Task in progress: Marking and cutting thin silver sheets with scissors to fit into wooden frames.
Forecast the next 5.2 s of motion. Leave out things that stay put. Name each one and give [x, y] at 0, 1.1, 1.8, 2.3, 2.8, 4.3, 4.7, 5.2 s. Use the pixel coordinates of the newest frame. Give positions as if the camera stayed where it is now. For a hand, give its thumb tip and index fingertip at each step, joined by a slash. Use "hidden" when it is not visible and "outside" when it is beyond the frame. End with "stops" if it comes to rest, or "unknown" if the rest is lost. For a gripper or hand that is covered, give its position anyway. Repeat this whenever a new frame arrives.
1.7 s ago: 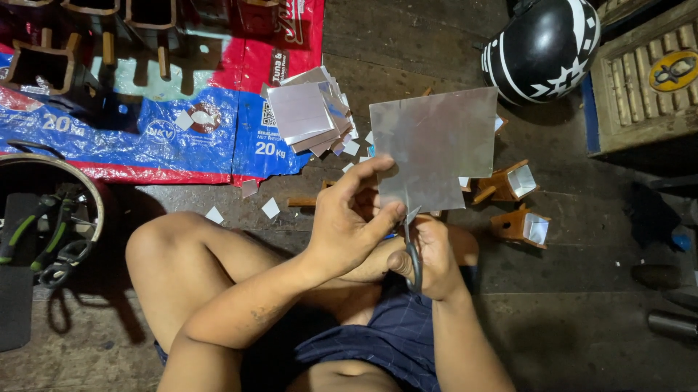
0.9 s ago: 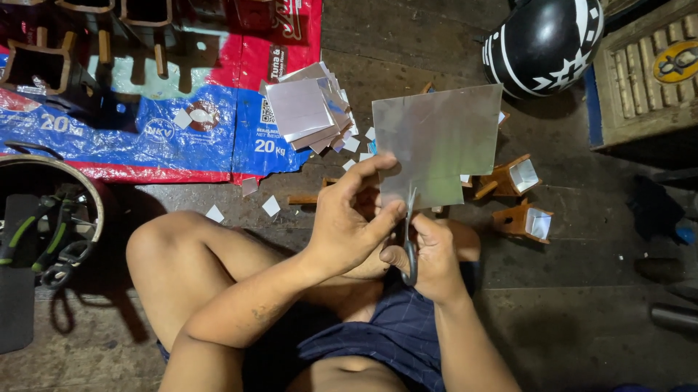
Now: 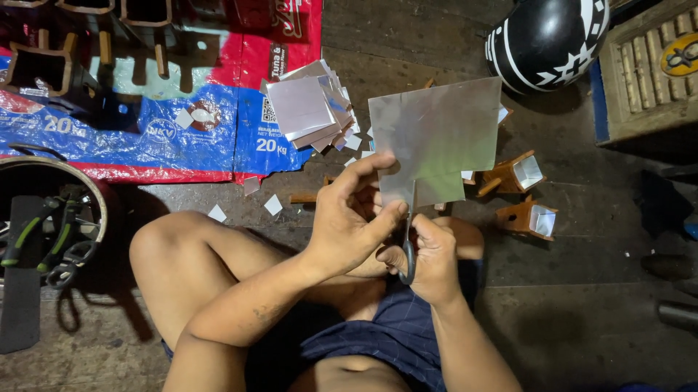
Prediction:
thin silver sheet: [432, 142] [388, 130] [387, 130] [387, 129] [388, 130] [390, 128] [405, 148] [401, 134]
black-handled scissors: [408, 234] [405, 225] [405, 232] [405, 231] [405, 231] [398, 226] [456, 213] [462, 211]
left hand: [402, 206]/[393, 160] [389, 194]/[381, 162] [394, 192]/[379, 162] [394, 192]/[378, 162] [396, 193]/[381, 167] [396, 198]/[378, 165] [395, 204]/[377, 163] [399, 196]/[342, 122]
right hand: [370, 254]/[383, 232] [370, 239]/[376, 211] [375, 243]/[377, 219] [383, 248]/[376, 210] [378, 243]/[386, 223] [360, 233]/[377, 218] [406, 202]/[456, 203] [426, 203]/[456, 183]

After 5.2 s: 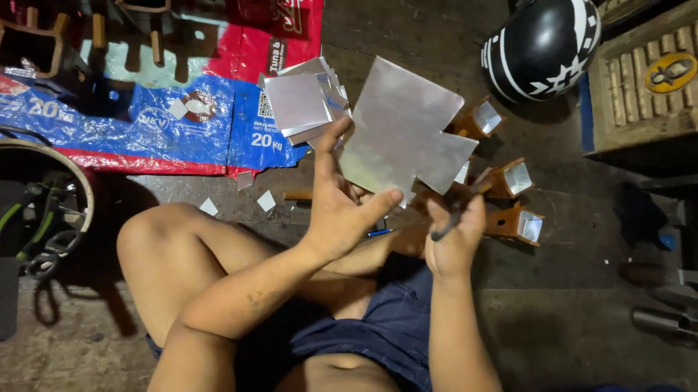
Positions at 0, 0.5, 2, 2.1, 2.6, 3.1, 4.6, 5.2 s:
thin silver sheet: [404, 131] [427, 149] [420, 143] [420, 143] stops
black-handled scissors: [458, 209] [497, 195] [407, 233] stops
left hand: [400, 192]/[345, 116] [386, 185]/[377, 143] [400, 196]/[388, 134] [400, 197]/[389, 134] [394, 195]/[378, 132] [395, 195]/[377, 132] [397, 195]/[377, 133] [398, 201]/[377, 143]
right hand: [423, 201]/[454, 182] [467, 184]/[497, 169] [377, 253]/[379, 238] [378, 255]/[381, 242] [389, 259]/[376, 207] [374, 258]/[379, 245] [362, 253]/[379, 229] [365, 252]/[382, 234]

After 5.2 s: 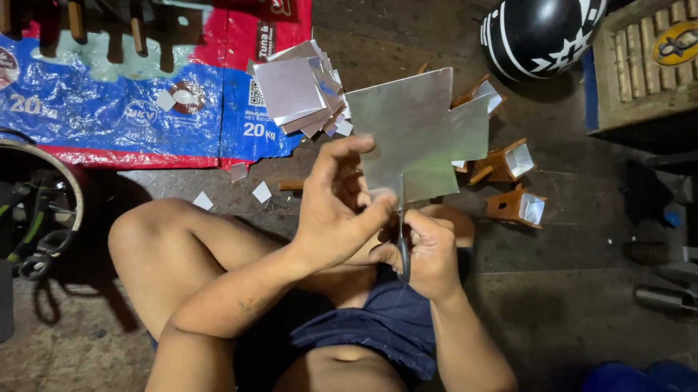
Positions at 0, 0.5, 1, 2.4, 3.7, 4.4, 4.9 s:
thin silver sheet: [410, 135] [395, 131] [395, 123] [392, 122] [415, 151] [402, 129] [417, 137]
black-handled scissors: [401, 231] [390, 239] [402, 224] [398, 219] [411, 205] [429, 223] [415, 235]
left hand: [392, 199]/[369, 139] [383, 167]/[373, 131] [384, 178]/[359, 125] [389, 184]/[359, 129] [390, 193]/[380, 148] [383, 180]/[346, 120] [365, 165]/[352, 135]
right hand: [358, 252]/[377, 233] [368, 270]/[361, 224] [385, 237]/[384, 208] [368, 255]/[375, 208] [388, 196]/[411, 208] [419, 212]/[423, 208] [412, 266]/[409, 211]

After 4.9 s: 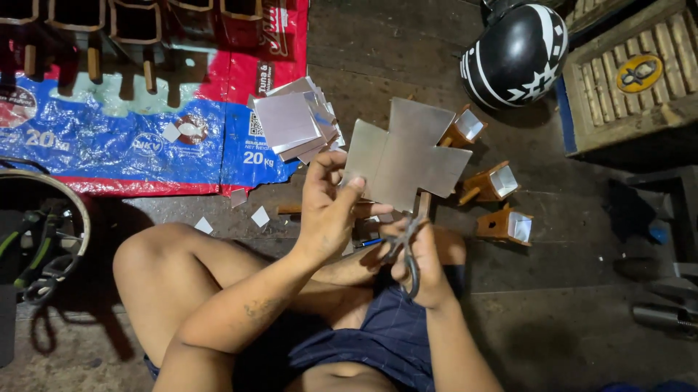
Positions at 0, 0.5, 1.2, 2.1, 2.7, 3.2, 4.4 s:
thin silver sheet: [404, 155] [407, 156] [408, 152] [412, 150] [411, 147] [410, 146] [368, 135]
black-handled scissors: [407, 244] [393, 240] [395, 235] [396, 236] [393, 231] [394, 234] [384, 234]
left hand: [359, 180]/[346, 155] [376, 200]/[357, 165] [378, 205]/[367, 161] [380, 208]/[371, 157] [383, 208]/[368, 155] [382, 207]/[366, 152] [367, 182]/[367, 150]
right hand: [404, 272]/[401, 223] [369, 263]/[372, 229] [367, 251]/[368, 224] [365, 258]/[373, 226] [355, 262]/[365, 227] [352, 258]/[367, 229] [354, 245]/[357, 218]

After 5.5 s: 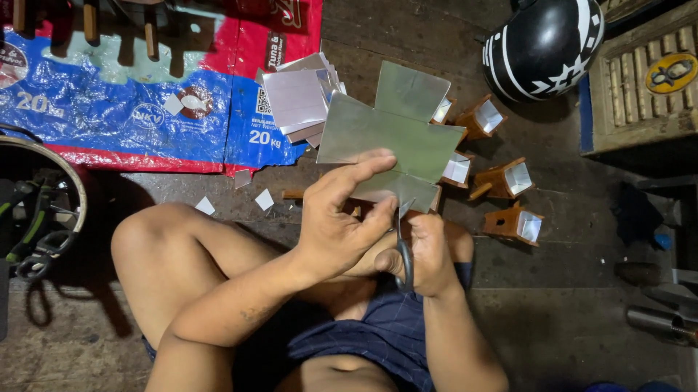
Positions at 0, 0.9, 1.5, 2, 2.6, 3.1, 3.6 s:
thin silver sheet: [395, 139] [396, 132] [397, 134] [396, 134] [383, 140] [399, 154] [357, 114]
black-handled scissors: [400, 240] [397, 232] [395, 235] [397, 233] [388, 232] [460, 220] [415, 192]
left hand: [394, 200]/[392, 158] [387, 206]/[388, 159] [395, 201]/[393, 156] [393, 200]/[390, 156] [382, 196]/[377, 149] [394, 206]/[380, 156] [372, 169]/[283, 81]
right hand: [364, 253]/[373, 244] [354, 262]/[367, 216] [355, 265]/[368, 217] [356, 265]/[369, 219] [349, 232]/[370, 218] [411, 200]/[456, 204] [408, 186]/[408, 179]

